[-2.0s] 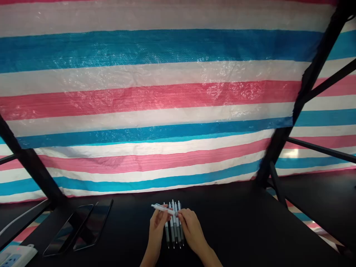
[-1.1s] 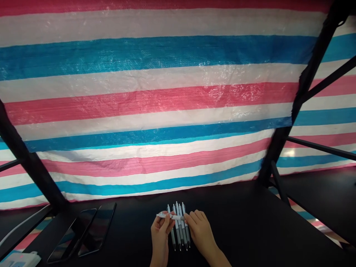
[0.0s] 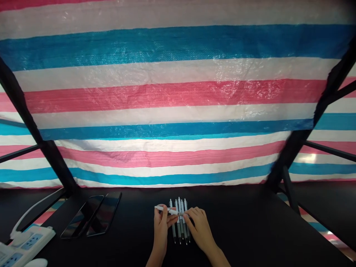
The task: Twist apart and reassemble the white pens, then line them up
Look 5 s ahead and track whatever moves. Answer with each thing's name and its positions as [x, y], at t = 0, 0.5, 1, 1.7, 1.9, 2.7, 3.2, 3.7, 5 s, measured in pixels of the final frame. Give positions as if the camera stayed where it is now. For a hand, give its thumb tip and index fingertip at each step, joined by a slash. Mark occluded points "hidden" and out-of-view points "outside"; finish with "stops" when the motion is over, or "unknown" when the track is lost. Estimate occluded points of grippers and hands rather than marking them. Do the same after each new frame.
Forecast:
left hand: [167, 203]/[167, 206] [168, 204]/[167, 206] [169, 203]/[167, 206] [179, 210]/[171, 203] [179, 210]/[174, 205] [171, 204]/[168, 205] [167, 203]/[165, 206] [169, 203]/[166, 205] [179, 209]/[175, 208]
right hand: [185, 213]/[183, 218] [186, 213]/[183, 216] [186, 213]/[184, 214] [186, 211]/[185, 215] [186, 211]/[185, 214] [191, 209]/[188, 208] [194, 207]/[192, 206] [195, 207]/[192, 206] [187, 211]/[185, 216]

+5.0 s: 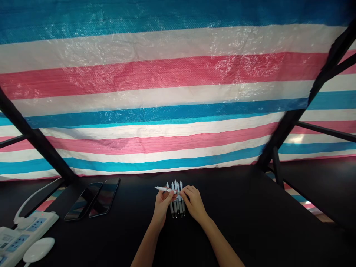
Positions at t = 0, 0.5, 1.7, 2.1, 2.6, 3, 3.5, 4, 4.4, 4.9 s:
white pen with grey grip: [171, 191] [169, 191] [168, 190] [168, 190] [168, 190] [168, 190] [167, 194] [167, 197] [168, 201] [169, 204]
left hand: [174, 190]/[170, 189] [172, 189]/[169, 188] [171, 188]/[169, 189] [171, 188]/[168, 189] [172, 189]/[169, 189] [172, 189]/[169, 189] [168, 187]/[152, 180] [166, 187]/[158, 179] [168, 188]/[162, 177] [170, 190]/[166, 178]
right hand: [182, 191]/[180, 196] [183, 191]/[181, 193] [181, 193]/[181, 193] [181, 193]/[180, 194] [182, 192]/[181, 197] [181, 192]/[181, 201] [180, 193]/[179, 201] [192, 183]/[186, 192] [197, 180]/[189, 190] [199, 180]/[191, 189]

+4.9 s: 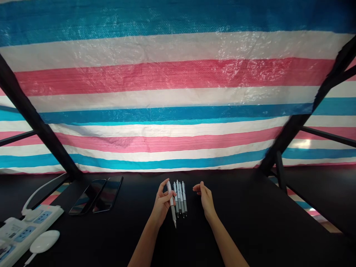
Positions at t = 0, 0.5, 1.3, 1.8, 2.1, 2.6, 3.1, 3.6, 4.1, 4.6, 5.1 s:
white pen with grey grip: [172, 202] [174, 202] [157, 194] [155, 196] stops
white pen with grey grip: [173, 201] [173, 201] [173, 201] [173, 201] [172, 198] [175, 200] [172, 202] [173, 194] [174, 190] stops
left hand: [173, 189]/[168, 178] [174, 189]/[168, 177] [156, 190]/[154, 182] [170, 192]/[169, 189] [175, 197]/[173, 188] [177, 199]/[177, 197] [172, 199]/[173, 202] [173, 189]/[168, 185] [178, 191]/[172, 184] [172, 187]/[169, 187] [170, 186]/[166, 185]
right hand: [201, 181]/[193, 189] [203, 180]/[194, 189] [203, 180]/[195, 189] [201, 181]/[193, 190] [199, 181]/[192, 190] [199, 182]/[192, 191] [199, 182]/[192, 191] [183, 194]/[185, 193] [181, 195]/[177, 196] [185, 192]/[181, 200] [184, 192]/[179, 194]

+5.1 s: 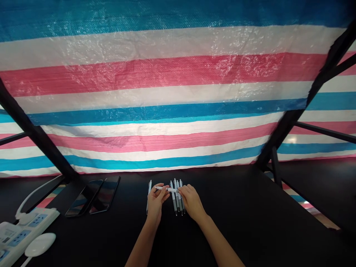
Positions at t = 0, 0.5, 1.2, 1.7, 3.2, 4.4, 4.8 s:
white pen with grey grip: [171, 190] [169, 190] [168, 190] [168, 190] [165, 189] stops
left hand: [166, 185]/[163, 184] [163, 183]/[162, 185] [160, 182]/[160, 186] [160, 182]/[160, 186] [155, 182]/[156, 186] [146, 182]/[149, 185] [151, 181]/[153, 184]
right hand: [181, 191]/[176, 192] [179, 191]/[178, 184] [182, 189]/[180, 195] [180, 191]/[178, 190] [182, 190]/[178, 189] stops

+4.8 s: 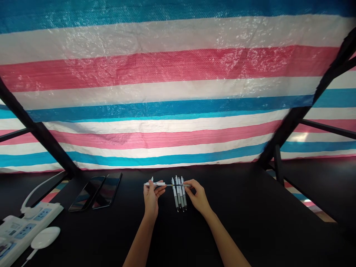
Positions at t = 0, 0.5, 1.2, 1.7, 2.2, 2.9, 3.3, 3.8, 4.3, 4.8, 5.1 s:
white pen with grey grip: [165, 185] [168, 186] [170, 187] [169, 186] [169, 187] [169, 186] [169, 187] [169, 187] [169, 187] [169, 188] [163, 199]
left hand: [153, 178]/[154, 181] [158, 178]/[159, 182] [164, 180]/[163, 184] [161, 179]/[161, 183] [161, 179]/[160, 182] [160, 179]/[160, 183] [161, 179]/[161, 183] [161, 179]/[161, 183] [162, 179]/[162, 183] [162, 179]/[162, 183] [159, 178]/[163, 183]
right hand: [186, 185]/[182, 184] [185, 187]/[181, 185] [180, 190]/[177, 187] [180, 191]/[180, 184] [182, 187]/[180, 190] [183, 186]/[183, 195] [183, 186]/[183, 197] [181, 188]/[181, 196] [181, 187]/[184, 198] [181, 187]/[185, 200] [188, 182]/[185, 193]

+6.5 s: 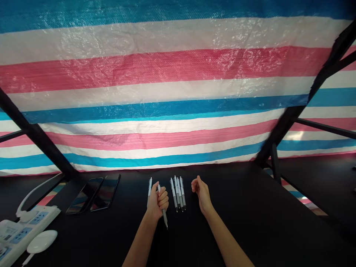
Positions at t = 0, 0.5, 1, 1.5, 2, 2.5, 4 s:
white pen with grey grip: [149, 191] [149, 191] [149, 191] [149, 191] [151, 182] [155, 186] [154, 183]
white pen with grey grip: [162, 205] [163, 205] [163, 193] [154, 188] stops
left hand: [159, 181]/[158, 196] [159, 181]/[159, 194] [163, 183]/[159, 178] [161, 187]/[160, 181] [154, 188]/[156, 181] [155, 188]/[157, 182] [152, 187]/[154, 178]
right hand: [198, 175]/[192, 184] [198, 175]/[192, 184] [197, 175]/[192, 184] [197, 176]/[192, 185] [195, 176]/[191, 186] [177, 194]/[175, 193] [176, 198]/[179, 197]

